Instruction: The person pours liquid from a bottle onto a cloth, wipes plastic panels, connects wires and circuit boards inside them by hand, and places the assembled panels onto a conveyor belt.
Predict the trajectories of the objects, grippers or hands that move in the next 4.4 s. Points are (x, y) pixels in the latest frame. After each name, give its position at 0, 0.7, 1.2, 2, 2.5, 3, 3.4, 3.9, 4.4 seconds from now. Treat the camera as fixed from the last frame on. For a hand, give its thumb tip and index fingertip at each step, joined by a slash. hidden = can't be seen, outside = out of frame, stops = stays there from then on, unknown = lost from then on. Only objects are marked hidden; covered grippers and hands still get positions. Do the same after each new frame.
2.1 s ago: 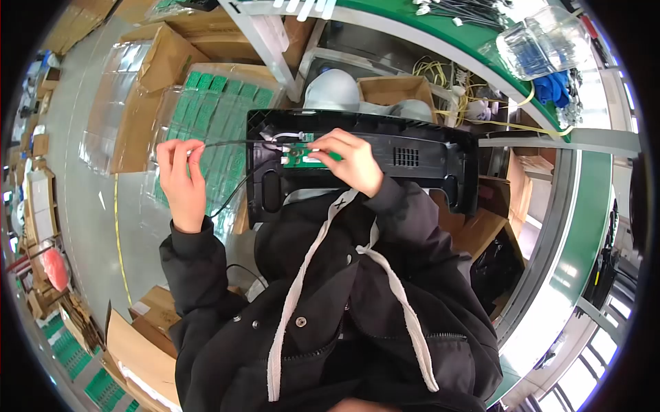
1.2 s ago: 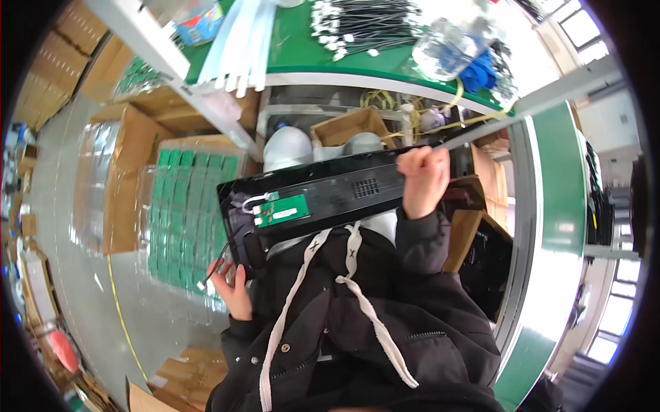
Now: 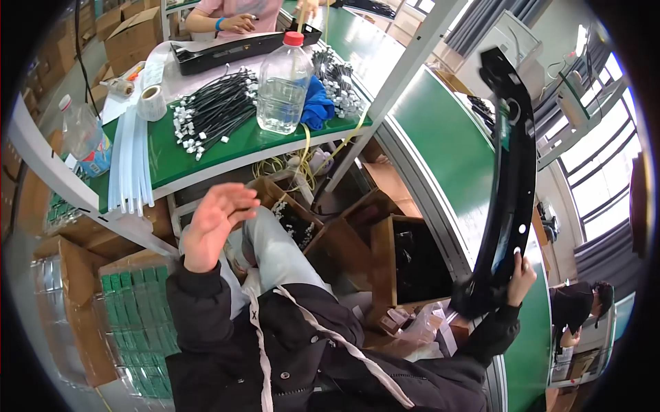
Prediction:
black plastic panel with circuit board: (509, 180) (459, 146) (435, 121) stops
clear bottle with red cap: (284, 87) (284, 87) (284, 87) (285, 79) (287, 111) (273, 172) (285, 203) (275, 223) (258, 234)
blue cloth: (317, 104) (317, 104) (317, 104) (335, 78) (350, 135) (348, 161) (348, 184) (344, 225) (330, 241)
left hand: (216, 216)/(241, 185) (167, 231)/(176, 218) (258, 191)/(257, 179) (305, 98)/(255, 69) (307, 142)/(266, 97) (296, 203)/(249, 154) (305, 233)/(262, 180) (282, 251)/(270, 197) (260, 259)/(277, 203)
right hand: (520, 253)/(519, 269) (479, 159)/(482, 164) (318, 101)/(304, 105) (359, 67)/(364, 70) (365, 113)/(364, 115) (378, 175)/(374, 166) (368, 187)/(375, 187) (346, 209)/(358, 200) (353, 208)/(328, 188)

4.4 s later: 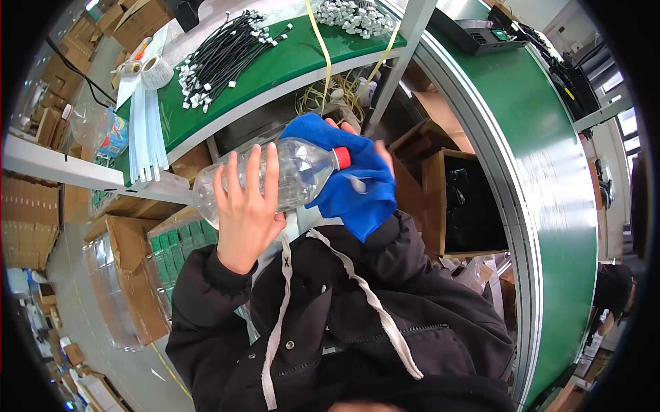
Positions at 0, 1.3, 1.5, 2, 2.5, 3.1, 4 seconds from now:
clear bottle with red cap: (270, 180) (242, 170) (239, 171) (234, 170) (225, 167) (254, 147) (282, 10)
blue cloth: (353, 183) (321, 186) (319, 188) (323, 178) (315, 185) (340, 165) (376, 150)
left hand: (267, 210)/(272, 146) (233, 197)/(254, 144) (225, 192)/(255, 143) (227, 197)/(244, 138) (216, 192)/(238, 140) (254, 178)/(225, 123) (313, 18)/(254, 4)
right hand: (375, 142)/(343, 120) (338, 151)/(307, 132) (332, 154)/(306, 136) (346, 148)/(316, 127) (330, 153)/(295, 134) (369, 139)/(330, 118) (403, 131)/(373, 112)

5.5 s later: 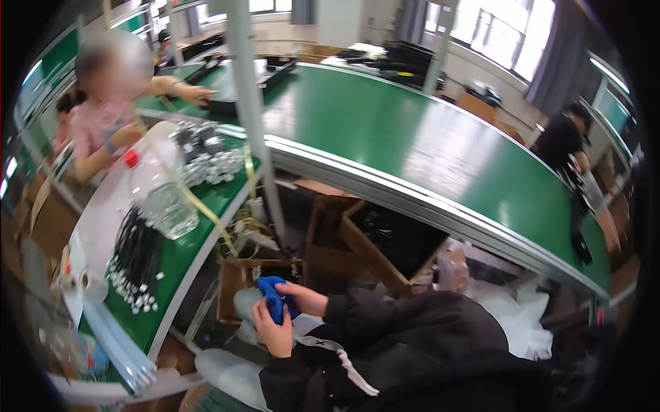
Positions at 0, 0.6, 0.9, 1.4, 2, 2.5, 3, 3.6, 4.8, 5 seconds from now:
blue cloth: (276, 298) (278, 301) (276, 303) (273, 307) (270, 309) (271, 310) (257, 323) (259, 324) (262, 324) (269, 323)
left hand: (284, 307)/(264, 298) (285, 311)/(265, 302) (291, 313)/(263, 302) (287, 316)/(260, 306) (288, 315)/(258, 306) (288, 315)/(256, 305) (277, 318)/(247, 309) (279, 330)/(249, 315) (283, 330)/(249, 316) (289, 331)/(251, 316)
right hand: (277, 284)/(266, 287) (272, 298)/(269, 293) (270, 300)/(270, 294) (267, 303)/(270, 298) (265, 313)/(269, 298) (267, 311)/(267, 299) (263, 336)/(253, 310) (261, 323)/(250, 310) stops

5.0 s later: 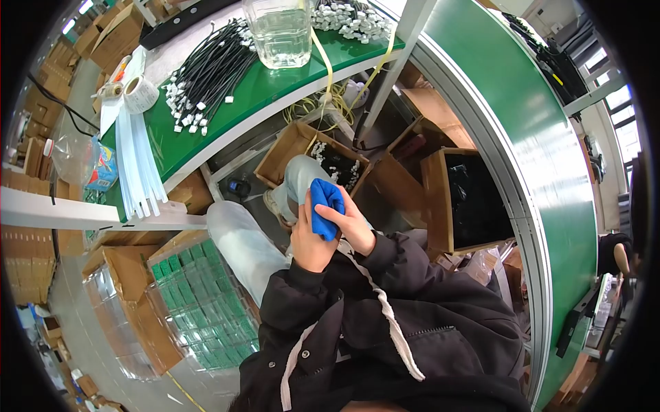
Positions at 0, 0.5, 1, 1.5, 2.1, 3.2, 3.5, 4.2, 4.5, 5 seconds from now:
black plastic panel with circuit board: hidden (593, 255) (593, 255) (594, 254) (590, 235) (253, 260) (257, 260) (274, 252) (251, 269) (269, 245)
blue cloth: (326, 208) (342, 205) (340, 206) (353, 216) (318, 216) (209, 328) (222, 310) (239, 298) (275, 256) (343, 181)
left hand: (338, 228)/(310, 191) (335, 232)/(302, 189) (349, 220)/(326, 192) (350, 215)/(357, 203) (318, 219)/(320, 199) (195, 337)/(195, 304) (205, 315)/(212, 291) (213, 314)/(208, 286) (205, 317)/(204, 284) (207, 313)/(187, 304)
right hand: (318, 207)/(318, 186) (353, 186)/(333, 176) (342, 200)/(334, 185) (599, 266)/(603, 270) (578, 277)/(582, 282) (333, 171)/(322, 168) (350, 190)/(335, 181) (236, 255)/(229, 261) (299, 238)/(288, 232) (344, 206)/(332, 185)

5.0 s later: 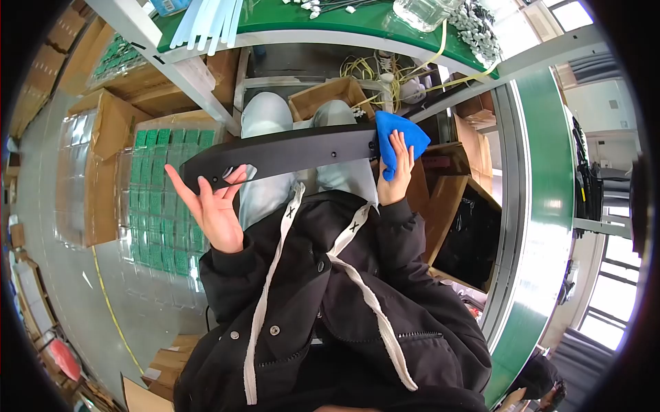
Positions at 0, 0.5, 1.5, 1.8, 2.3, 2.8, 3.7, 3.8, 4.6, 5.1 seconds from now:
black plastic panel with circuit board: (301, 150) (309, 140) (280, 150) (315, 147) (303, 150) (303, 143) (357, 168) (372, 167) (577, 240) (561, 193)
blue cloth: (399, 139) (212, 172) (361, 141) (184, 205) (198, 204) (160, 192) (166, 198) (158, 194) (168, 154) (174, 151)
left hand: (199, 180)/(177, 162) (163, 200)/(172, 168) (173, 194)/(197, 154) (178, 206)/(194, 174) (171, 206)/(195, 170) (124, 197)/(136, 147) (139, 232)/(158, 175) (122, 222)/(146, 154) (129, 198)/(145, 133) (151, 156)/(177, 93)
right hand: (383, 162)/(390, 135) (213, 225)/(183, 185) (415, 133)/(397, 127) (205, 224)/(193, 184) (389, 159)/(382, 124) (391, 124)/(385, 114) (450, 191)/(447, 178) (468, 211)/(467, 196) (554, 275)/(557, 272) (557, 218)/(554, 221)

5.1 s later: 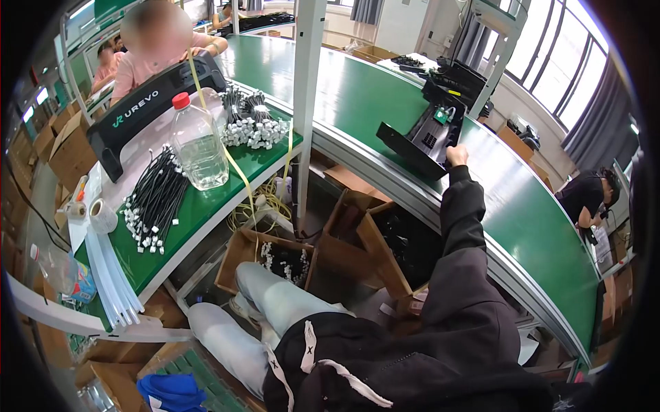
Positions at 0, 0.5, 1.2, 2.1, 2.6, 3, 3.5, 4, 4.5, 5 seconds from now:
black plastic panel with circuit board: (431, 132) (445, 111) (248, 329) stops
blue cloth: (172, 392) (176, 386) outside (126, 256) (131, 262) (123, 270) stops
black adhesive strip with yellow backing: (237, 170) (237, 170) (237, 170) (222, 107) (258, 101) (255, 143) (228, 209) (240, 215) (235, 222) (250, 211)
left hand: (164, 404)/(145, 367) (161, 393)/(147, 361) outside (120, 242)/(107, 243) (114, 244)/(93, 247) (265, 221)/(254, 197) (235, 267)/(239, 235) (249, 270)/(218, 235) (248, 269)/(214, 243) (247, 274)/(220, 246)
right hand: (449, 148)/(452, 150) (453, 160)/(460, 152) (315, 256)/(299, 253) (203, 84)/(208, 84) (235, 78)/(241, 90) (234, 103)/(221, 108) (252, 258)/(233, 262) (255, 257)/(241, 247) (259, 263)/(243, 254) (266, 231)/(261, 228)

